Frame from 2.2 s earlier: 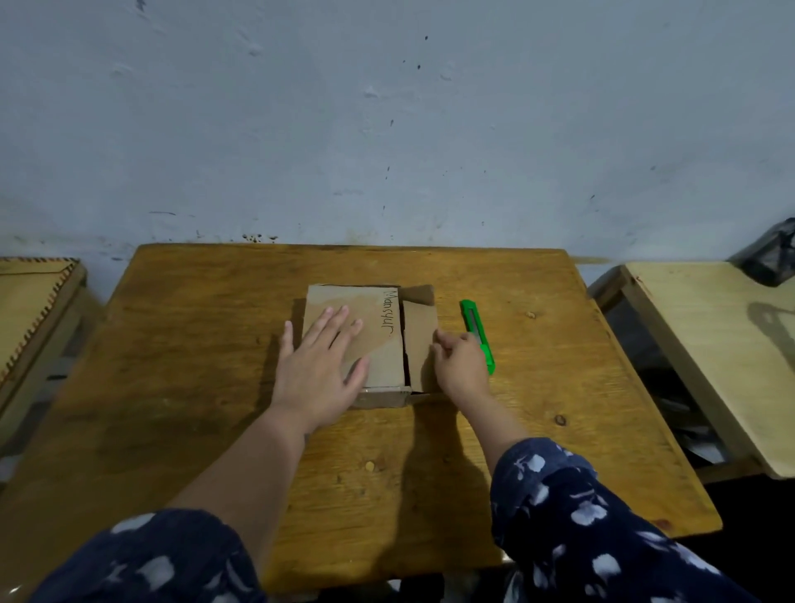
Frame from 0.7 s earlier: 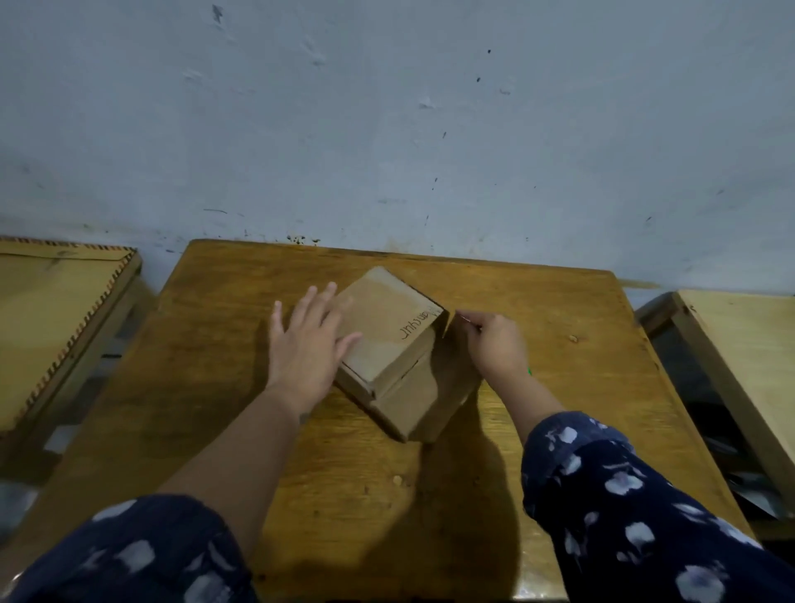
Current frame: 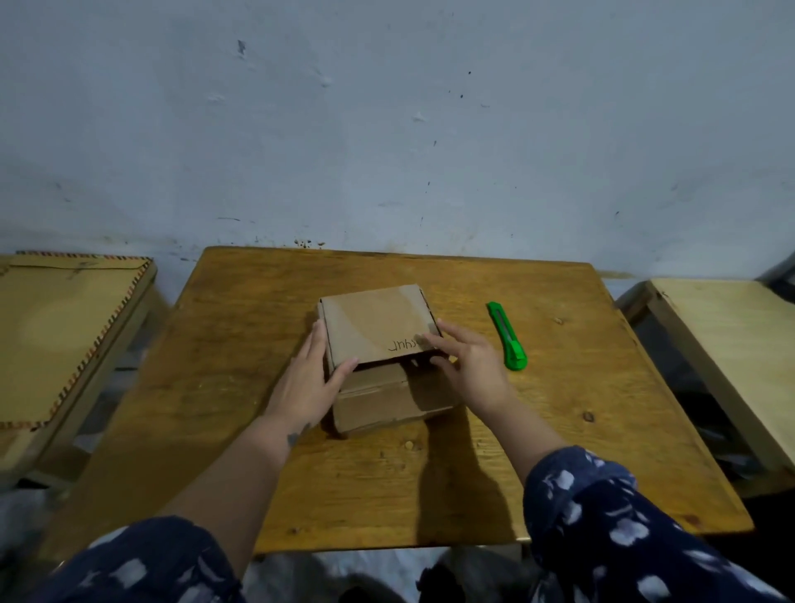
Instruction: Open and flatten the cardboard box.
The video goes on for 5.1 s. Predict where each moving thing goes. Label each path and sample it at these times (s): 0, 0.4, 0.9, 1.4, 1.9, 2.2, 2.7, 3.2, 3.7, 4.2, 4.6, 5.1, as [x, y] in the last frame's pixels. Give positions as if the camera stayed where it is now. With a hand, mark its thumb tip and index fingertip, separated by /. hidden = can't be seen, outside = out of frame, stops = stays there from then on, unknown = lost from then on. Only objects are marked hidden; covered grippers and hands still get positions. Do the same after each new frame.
brown cardboard box: [386, 354] [387, 357] [389, 355] [382, 333] [381, 329] [384, 331] [383, 357] [380, 366] stops
left hand: [355, 355]/[320, 314] [341, 369]/[323, 323] [342, 368]/[327, 319] [327, 365]/[309, 321] [321, 353]/[295, 328] [337, 351]/[305, 324] [279, 355]/[277, 326] [269, 378]/[244, 355] [354, 368]/[317, 327] [349, 374]/[312, 341] [349, 373]/[309, 333] [350, 322]/[313, 278]
right hand: [436, 357]/[425, 329] [435, 344]/[422, 324] [437, 277]/[438, 266] [424, 259]/[425, 236] [419, 264]/[438, 225] [382, 339]/[392, 314] [379, 377]/[386, 346] [376, 383]/[386, 351] [443, 307]/[444, 290] [444, 273]/[451, 257] [452, 280]/[462, 266] [464, 287]/[475, 265]

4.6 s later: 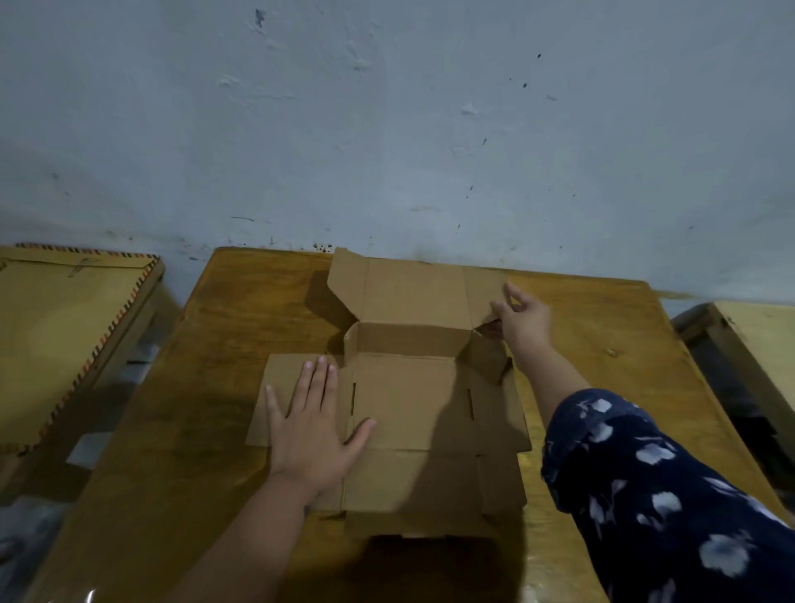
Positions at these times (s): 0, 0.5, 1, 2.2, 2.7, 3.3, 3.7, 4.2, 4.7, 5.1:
brown cardboard box: [410, 398] [411, 399] [424, 389] [426, 371] [422, 392] [418, 396] [413, 393] [409, 391] stops
left hand: [372, 414]/[327, 360] [376, 357]/[334, 302] [449, 271]/[448, 232] [451, 271]/[467, 231] [441, 313]/[466, 283] [409, 349]/[422, 340] [408, 379]/[420, 365] [395, 419]/[395, 402] [364, 379]/[369, 351] [355, 379]/[362, 354]
right hand: [492, 302]/[504, 284] [507, 313]/[521, 287] [511, 320]/[527, 292] [511, 342]/[515, 317] [534, 334]/[527, 322] [529, 372]/[521, 361] [508, 406]/[526, 381] [498, 408]/[494, 380] [489, 462]/[484, 396] [464, 433]/[479, 390]

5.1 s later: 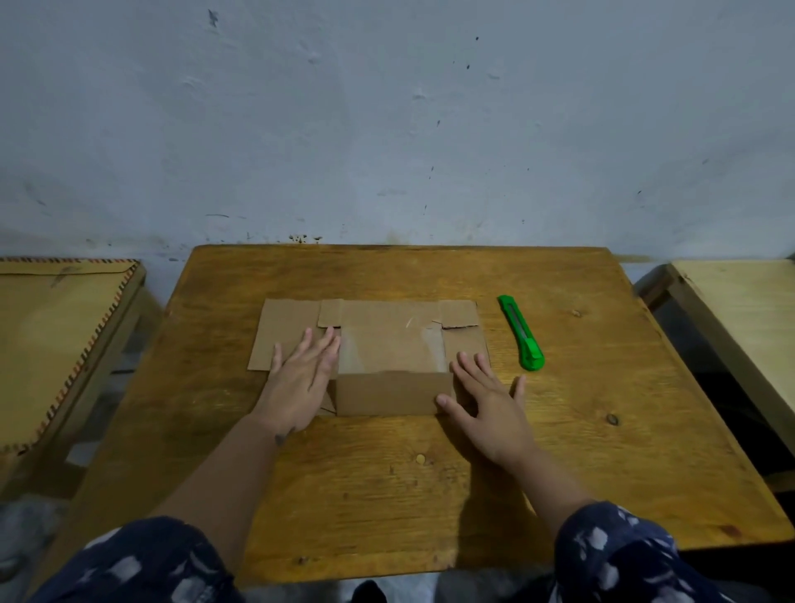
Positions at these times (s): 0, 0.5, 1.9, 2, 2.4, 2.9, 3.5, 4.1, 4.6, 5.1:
brown cardboard box: [383, 357] [377, 353] [380, 340] [380, 340] [399, 340] [408, 339] [407, 337] [406, 340] [401, 340] [388, 339]
left hand: [333, 351]/[341, 331] [349, 369]/[332, 327] [289, 338]/[297, 358] [288, 338]/[293, 360] [334, 326]/[336, 306] [384, 340]/[394, 300] [384, 324]/[383, 328] [381, 328]/[372, 298] stops
right hand: [439, 393]/[452, 355] [426, 385]/[427, 346] [421, 373]/[422, 336] [422, 373]/[423, 336] [421, 373]/[422, 335] [417, 372]/[424, 336] [418, 369]/[413, 336] [463, 342]/[471, 316] [444, 325]/[448, 310] [423, 327]/[427, 306]

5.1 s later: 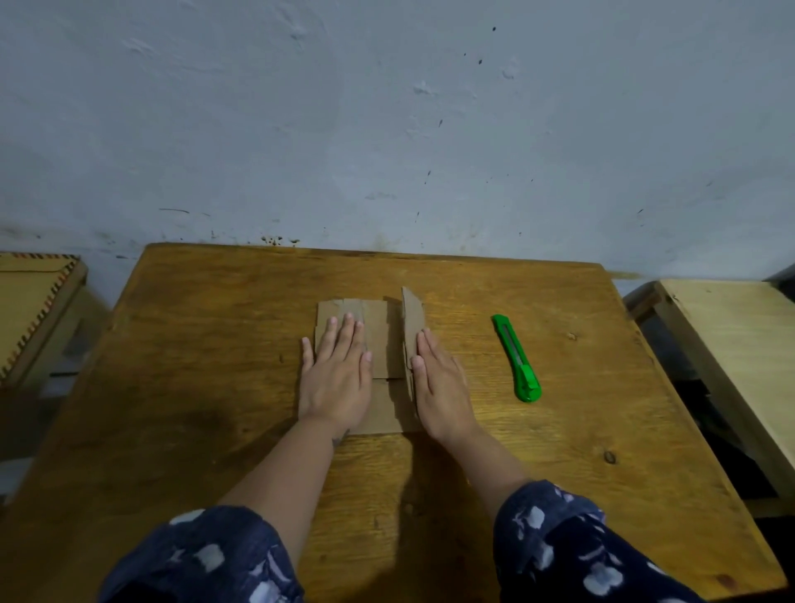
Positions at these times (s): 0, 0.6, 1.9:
brown cardboard box: [375, 366] [373, 365] [460, 382]
left hand: [367, 348]/[358, 314] [373, 353]/[361, 316] [471, 387]/[428, 332]
right hand: [415, 355]/[419, 328] [395, 367]/[406, 329] [495, 400]/[502, 352]

